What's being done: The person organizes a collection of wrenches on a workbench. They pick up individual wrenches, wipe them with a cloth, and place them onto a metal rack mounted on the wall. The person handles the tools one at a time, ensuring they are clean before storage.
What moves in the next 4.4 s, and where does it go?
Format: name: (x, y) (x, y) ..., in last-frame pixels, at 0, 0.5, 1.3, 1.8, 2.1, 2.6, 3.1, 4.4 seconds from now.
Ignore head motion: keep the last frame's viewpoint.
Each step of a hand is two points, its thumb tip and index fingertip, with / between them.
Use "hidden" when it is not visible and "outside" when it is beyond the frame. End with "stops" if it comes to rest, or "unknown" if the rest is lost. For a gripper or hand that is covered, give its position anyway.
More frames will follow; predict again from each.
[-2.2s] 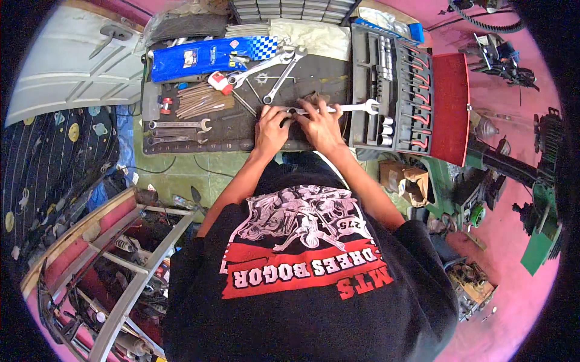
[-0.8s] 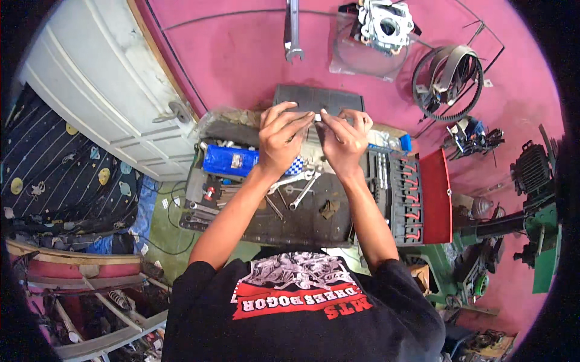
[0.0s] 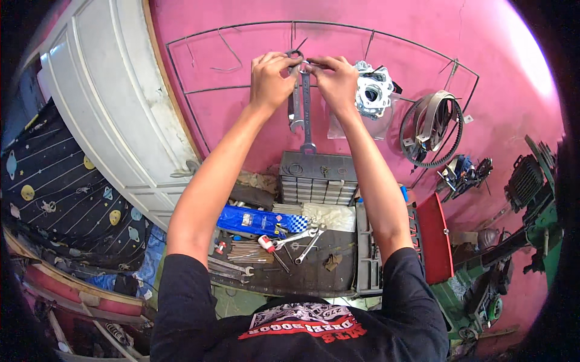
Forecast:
large silver combination wrench: (307, 109) (301, 85) (294, 93) (295, 96) (294, 95) (299, 89) hidden hidden
left hand: (300, 69)/(300, 58) (303, 40)/(305, 33) (292, 53)/(294, 48) (290, 52)/(290, 48) (290, 50)/(290, 48) (305, 110)/(302, 106) (311, 208)/(308, 205) (302, 209)/(303, 209)
right hand: (309, 66)/(311, 59) (311, 36)/(310, 34) (303, 49)/(303, 46) (299, 51)/(300, 47) (300, 52)/(300, 49) (313, 117)/(312, 109) (316, 210)/(316, 204) (351, 217)/(351, 214)

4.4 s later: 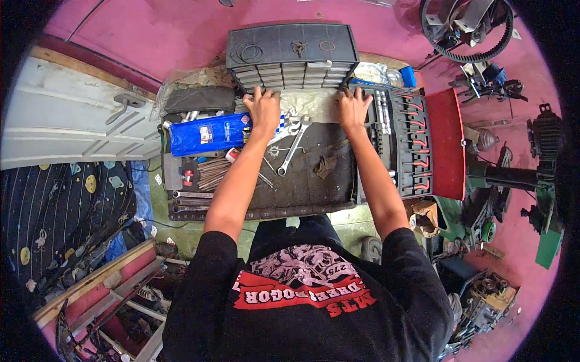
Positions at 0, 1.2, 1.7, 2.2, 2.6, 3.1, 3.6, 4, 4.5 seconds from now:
off-white folded sheet: (308, 105) (319, 93) (300, 160) (303, 184) stops
small dirty brown rag: (324, 166) (324, 166) (324, 166) (324, 166) (324, 166) (334, 160) (319, 132) (252, 168) (248, 177)
left hand: (275, 98)/(277, 96) (273, 82)/(273, 78) (261, 180)/(263, 175) (270, 205)/(267, 197) (286, 175)/(287, 170) (329, 165)/(327, 161) (322, 135)/(319, 128) (247, 169)/(249, 164) (270, 133)/(267, 121)
right hand: (343, 100)/(342, 95) (367, 90)/(363, 83) (338, 170)/(333, 164) (337, 198)/(337, 192) (346, 163)/(339, 154) (343, 163)/(339, 159) (334, 132)/(326, 124) (263, 166)/(254, 160) (284, 123)/(283, 111)

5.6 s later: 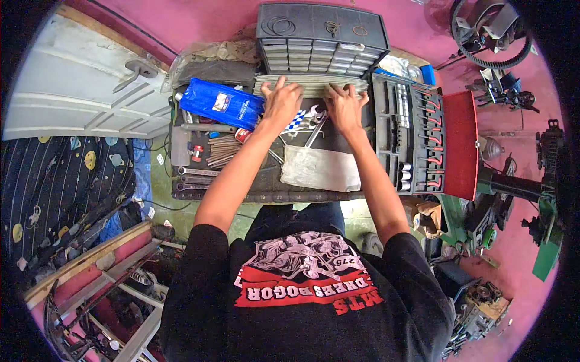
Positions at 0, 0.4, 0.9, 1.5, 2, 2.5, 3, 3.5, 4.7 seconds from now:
left hand: (301, 97)/(303, 89) (305, 98)/(306, 90) (305, 97)/(306, 96) (302, 97)/(304, 93) (300, 89)/(302, 87) (303, 96)/(304, 96) (298, 100)/(302, 97) (303, 96)/(303, 93) (316, 98)/(321, 93)
right hand: (327, 99)/(327, 86) (328, 100)/(323, 86) (327, 100)/(324, 95) (328, 100)/(325, 94) (327, 88)/(325, 86) (332, 98)/(332, 98) (334, 102)/(331, 98) (330, 98)/(328, 95) (371, 98)/(365, 91)

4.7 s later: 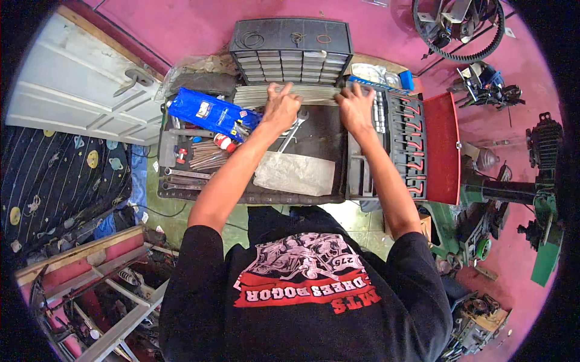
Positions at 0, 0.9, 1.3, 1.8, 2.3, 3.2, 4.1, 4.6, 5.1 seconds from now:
single grey welding rod: (313, 100) (380, 188) (390, 197) (386, 192) stops
left hand: (291, 107)/(296, 102) (373, 189)/(378, 187) (378, 198)/(385, 195) (370, 193)/(376, 190) (370, 194)/(376, 192) (371, 199)/(375, 194) stops
right hand: (344, 104)/(338, 98) (426, 204)/(429, 196) (436, 214)/(438, 207) (430, 205)/(432, 197) stops

